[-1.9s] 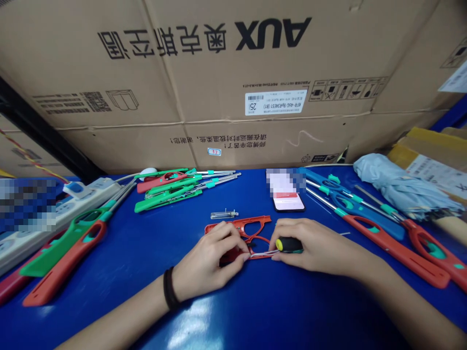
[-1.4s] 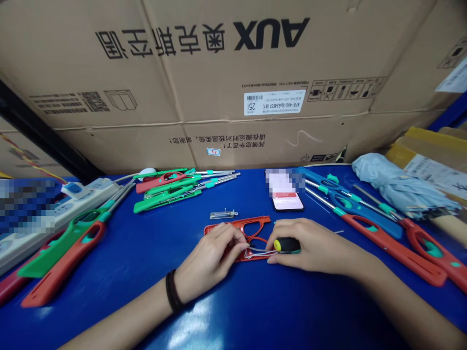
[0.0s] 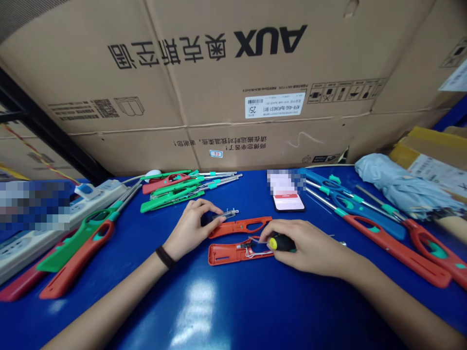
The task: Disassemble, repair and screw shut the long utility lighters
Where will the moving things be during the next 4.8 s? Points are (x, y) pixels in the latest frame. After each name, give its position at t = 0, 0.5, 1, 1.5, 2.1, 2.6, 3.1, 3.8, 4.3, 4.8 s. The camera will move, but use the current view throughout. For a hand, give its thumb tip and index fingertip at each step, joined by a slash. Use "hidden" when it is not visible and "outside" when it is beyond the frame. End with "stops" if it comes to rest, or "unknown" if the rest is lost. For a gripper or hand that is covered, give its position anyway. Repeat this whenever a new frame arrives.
clear lighter gas tank: (225, 214) (226, 215) (234, 228) stops
left hand: (223, 217)/(223, 214) (226, 220)/(224, 218) (231, 225)/(234, 228) (232, 229)/(237, 230) stops
right hand: (278, 249)/(263, 245) (266, 242)/(258, 240) stops

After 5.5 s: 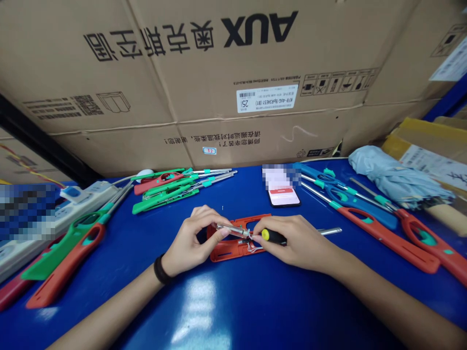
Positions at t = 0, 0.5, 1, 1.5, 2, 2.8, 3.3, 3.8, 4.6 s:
black and yellow screwdriver: (275, 236) (276, 237) (275, 238) (275, 243) (278, 237) (275, 240) (275, 243) (273, 251) (273, 250)
clear lighter gas tank: (233, 230) (234, 232) (234, 234) (234, 236) (236, 231) (236, 234) (233, 246) (229, 259) (227, 256)
left hand: (229, 230)/(233, 230) (230, 232)/(234, 231) (231, 234)/(235, 231) (231, 233)/(236, 232) (230, 230)/(235, 229) (234, 234)/(238, 233) (230, 253)/(240, 244) (233, 262)/(232, 256) (231, 262)/(234, 251)
right hand: (258, 239)/(255, 240) (258, 239)/(258, 242) (260, 240)/(259, 244) (263, 241)/(255, 242) (261, 238)/(255, 239) (263, 242)/(257, 243) (262, 245)/(254, 245) (262, 251)/(255, 254) (262, 252)/(254, 254)

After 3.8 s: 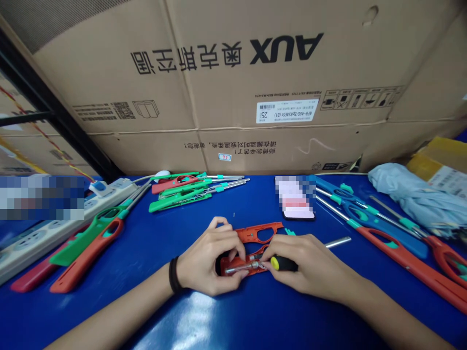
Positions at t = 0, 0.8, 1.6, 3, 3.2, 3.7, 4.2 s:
black and yellow screwdriver: (285, 264) (285, 263) (302, 238) (293, 263) (292, 264) (294, 264) (295, 271)
open red lighter body with metal nozzle: (256, 262) (256, 261) (266, 262) stops
clear lighter gas tank: (240, 267) (237, 264) (245, 268) (252, 266) (253, 266) hidden hidden
left hand: (243, 271)/(243, 265) (241, 271)/(245, 260) (241, 264)/(247, 261) (266, 272)/(264, 270) (266, 271)/(263, 270) (264, 273)/(265, 274) (263, 272)/(263, 275)
right hand: (274, 264)/(266, 266) (274, 265)/(265, 266) (284, 239)/(279, 239) (279, 271)/(276, 270) (279, 271)/(276, 270) (280, 271)/(278, 272) (286, 270)/(294, 282)

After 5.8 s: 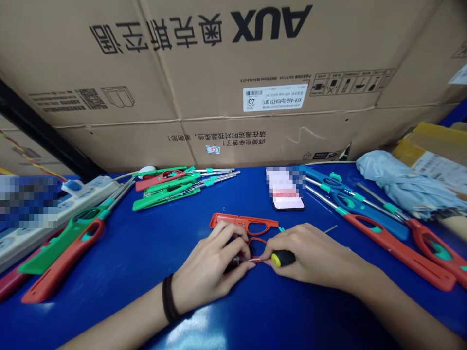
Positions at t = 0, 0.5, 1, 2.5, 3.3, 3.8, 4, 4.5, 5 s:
black and yellow screwdriver: (284, 259) (283, 259) (283, 260) (280, 260) (292, 242) (302, 219) (297, 225) (296, 235) (293, 237)
clear lighter gas tank: (236, 261) (231, 262) (227, 264) hidden hidden hidden hidden hidden hidden
teal plastic trigger: (282, 229) (282, 229) (282, 229) (282, 229) (282, 229) (282, 229) (280, 235) (281, 243) (273, 243)
left hand: (252, 263)/(249, 262) (248, 264)/(246, 263) (239, 267)/(251, 261) (237, 264)/(248, 259) (235, 264)/(249, 263) (237, 272)/(249, 271) stops
right hand: (277, 259)/(265, 266) (275, 260)/(264, 265) (275, 261)/(261, 267) (273, 260)/(259, 264) (272, 243)/(265, 243) (284, 228)/(285, 219) (281, 237)/(283, 231) (287, 246)/(282, 234) (282, 249)/(280, 241)

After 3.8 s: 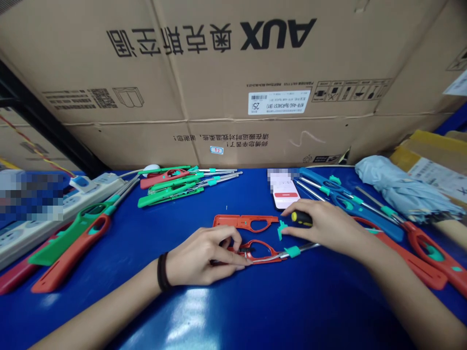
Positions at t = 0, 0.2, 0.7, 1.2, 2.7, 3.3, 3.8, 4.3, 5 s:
black and yellow screwdriver: (302, 219) (298, 225) (296, 234) (293, 236) (295, 224) (296, 223) (292, 229) (289, 231) (295, 228)
teal plastic trigger: (282, 228) (281, 234) (281, 242) (274, 241) (279, 224) (277, 227) (265, 241) (267, 247) (262, 233)
right hand: (285, 228)/(285, 219) (282, 236)/(284, 230) (287, 244)/(283, 233) (282, 247)/(281, 239) (276, 229)/(282, 222) (272, 230)/(274, 227) (266, 234)/(268, 237) stops

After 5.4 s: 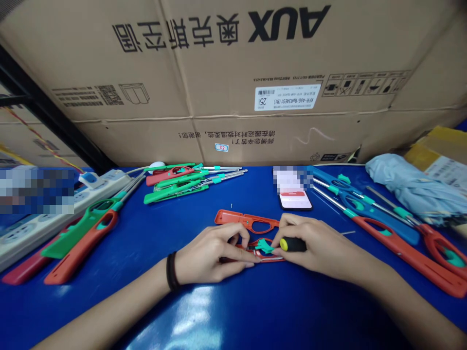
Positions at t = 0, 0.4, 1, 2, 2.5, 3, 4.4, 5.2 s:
black and yellow screwdriver: (294, 245) (302, 246) (296, 249) (291, 251) (290, 257) (292, 244) (299, 224) (305, 248)
left hand: (249, 263)/(263, 262) (248, 265)/(262, 262) (248, 264)/(261, 261) (247, 262)/(260, 260) (247, 260)/(259, 259) (247, 262)/(260, 257) (239, 255)/(264, 231) (223, 226)/(231, 214)
right hand: (279, 250)/(276, 255) (287, 250)/(280, 254) (285, 252)/(278, 259) (280, 250)/(272, 257) (287, 259)/(274, 264) (278, 247)/(267, 247) (280, 223)/(276, 223) (298, 250)/(295, 255)

